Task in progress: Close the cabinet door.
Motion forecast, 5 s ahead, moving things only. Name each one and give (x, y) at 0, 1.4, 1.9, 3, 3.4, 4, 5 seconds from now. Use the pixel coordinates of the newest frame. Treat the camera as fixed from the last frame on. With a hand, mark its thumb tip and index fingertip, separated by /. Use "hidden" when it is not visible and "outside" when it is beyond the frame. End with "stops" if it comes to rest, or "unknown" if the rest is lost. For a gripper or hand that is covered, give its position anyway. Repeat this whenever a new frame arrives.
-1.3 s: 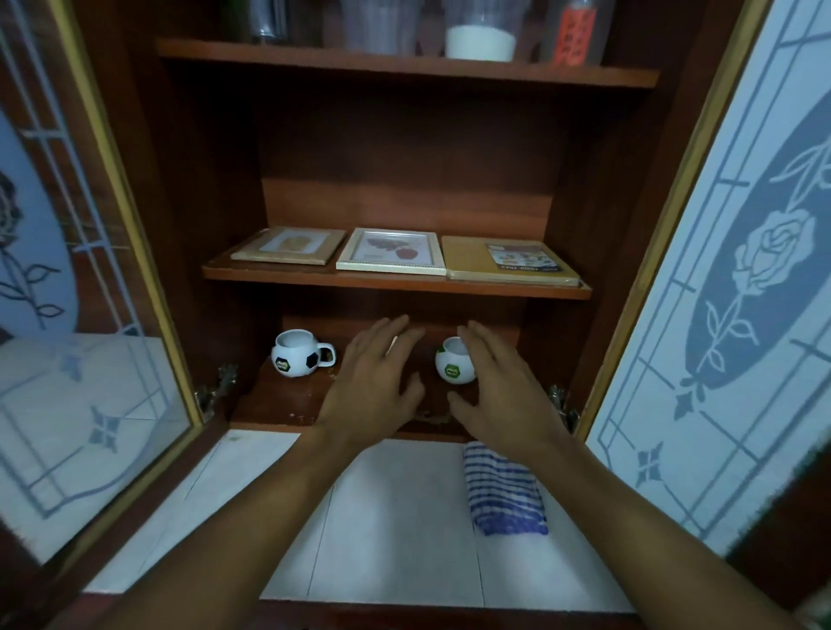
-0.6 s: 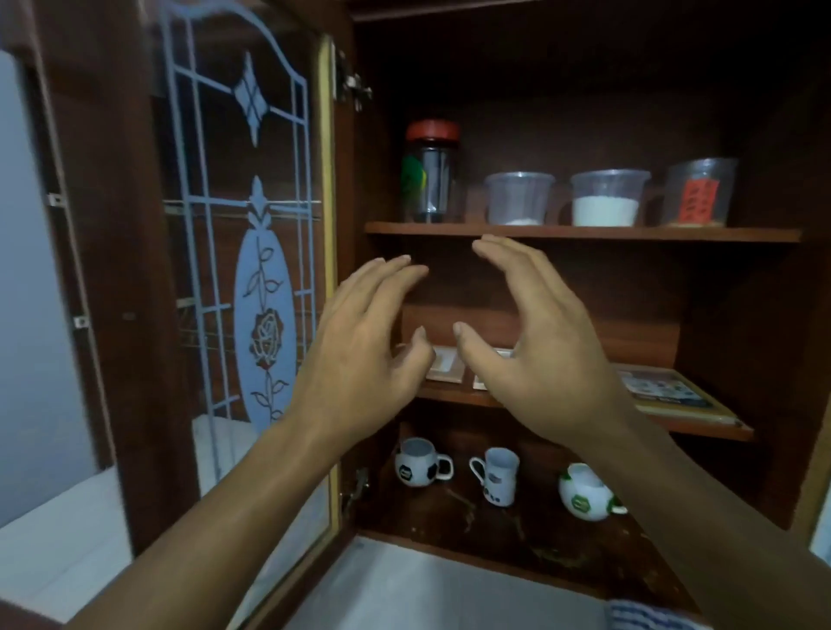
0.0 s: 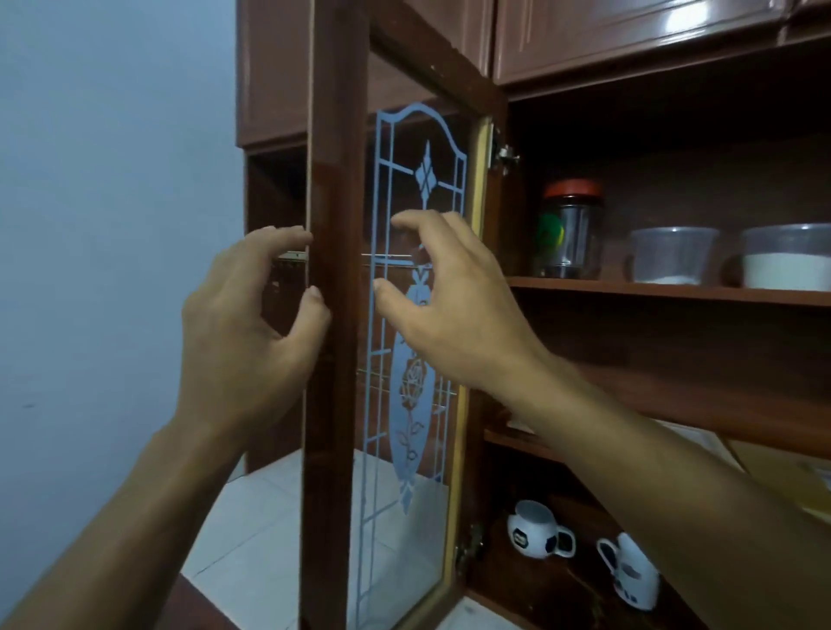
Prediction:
wooden cabinet door with rose-patterned glass: (396, 325) (423, 300) (530, 294) (567, 343) (567, 342) (568, 409) (568, 409)
left hand: (312, 286)/(307, 238) (373, 285)/(381, 250) (509, 316)/(512, 263) (712, 313)/(727, 303) (710, 313)/(715, 307) (689, 315)/(687, 303) outside
right hand: (371, 274)/(389, 207) (378, 238)/(412, 173) (585, 249)/(580, 214) (757, 279)/(744, 263) (750, 280)/(754, 268) (791, 330)/(793, 320) outside

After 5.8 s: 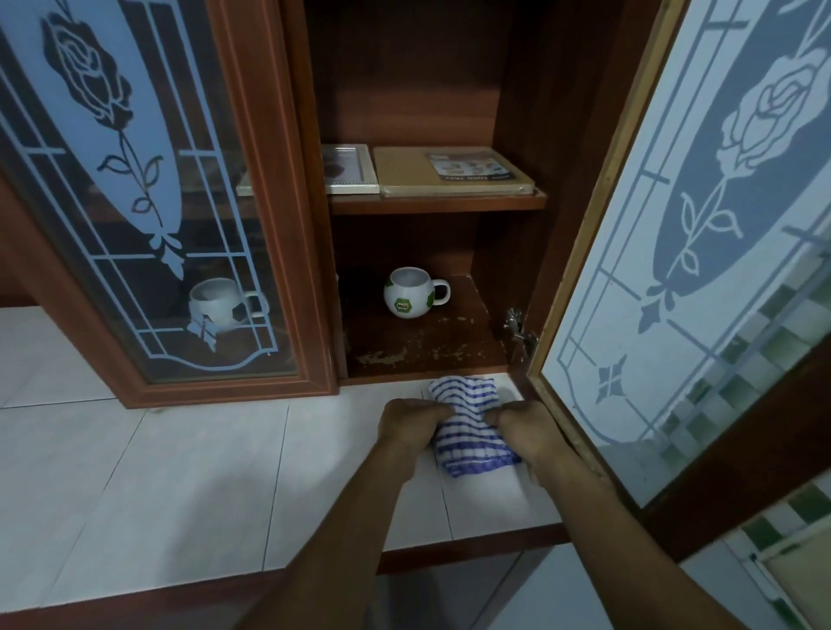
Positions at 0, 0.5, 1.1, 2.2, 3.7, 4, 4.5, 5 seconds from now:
wooden cabinet door with rose-patterned glass: (727, 208) (727, 208) (727, 208) (727, 208) outside outside outside outside
blue and white checked cloth: (469, 426) (342, 448) (268, 477) (215, 482) stops
left hand: (454, 411)/(447, 412) (322, 442)/(315, 403) (256, 468)/(256, 434) (337, 115)/(339, 15) unknown
right hand: (484, 420)/(488, 430) (365, 436)/(378, 391) (297, 473)/(307, 438) (398, 159)/(407, 41) unknown

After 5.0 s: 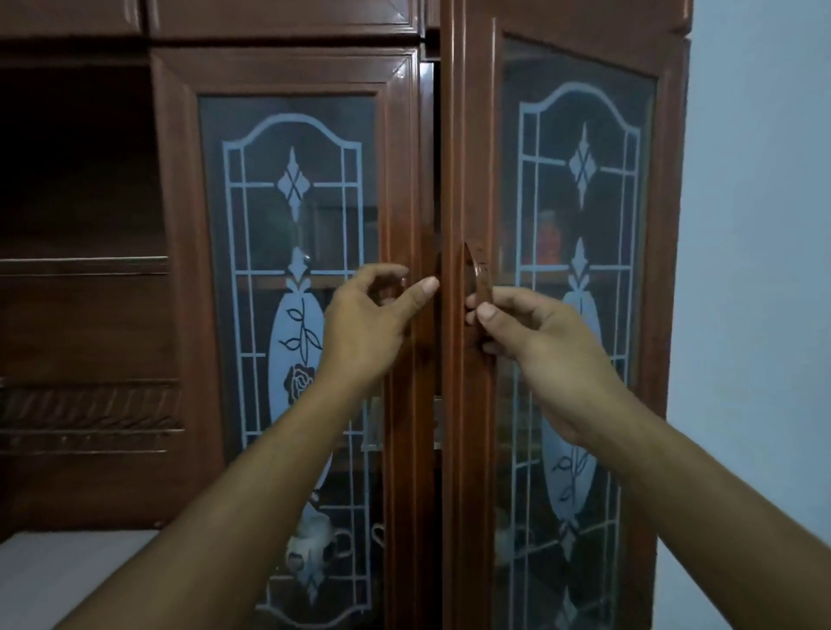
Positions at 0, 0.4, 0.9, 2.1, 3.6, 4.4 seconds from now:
wooden cabinet door with rose-patterned glass: (571, 331) (554, 330) (548, 329) (546, 423) stops
left hand: (432, 276)/(412, 267) (405, 293)/(406, 282) (409, 294)/(406, 291) (381, 368)/(381, 364) outside outside
right hand: (482, 305)/(463, 299) (443, 299)/(437, 295) (438, 297)/(440, 285) (434, 367)/(445, 360) outside outside

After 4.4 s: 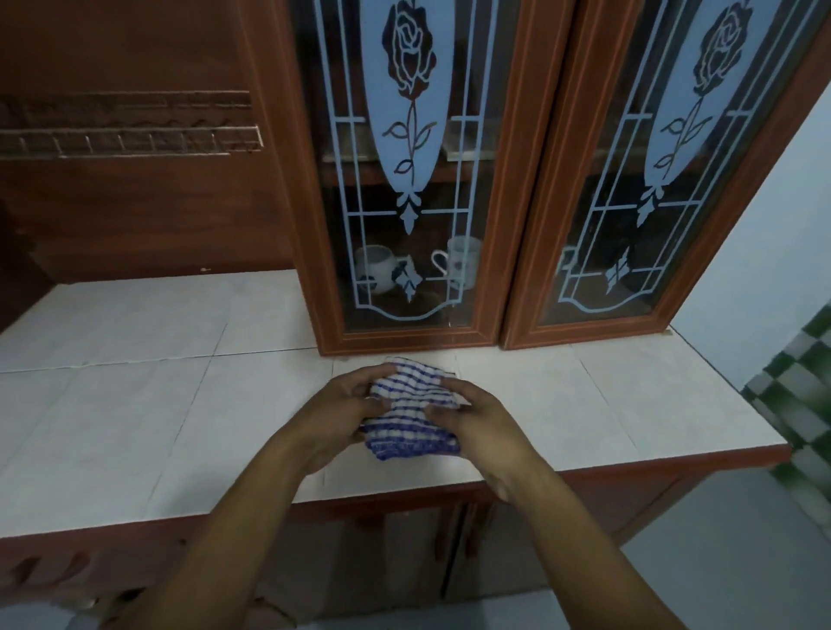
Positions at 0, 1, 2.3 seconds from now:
blue and white checked cloth: (412, 409) (202, 389) (54, 427)
left hand: (392, 405)/(403, 369) (216, 403)/(228, 351) (69, 443)/(84, 402)
right hand: (423, 411)/(423, 385) (253, 397)/(257, 364) (105, 438)/(124, 403)

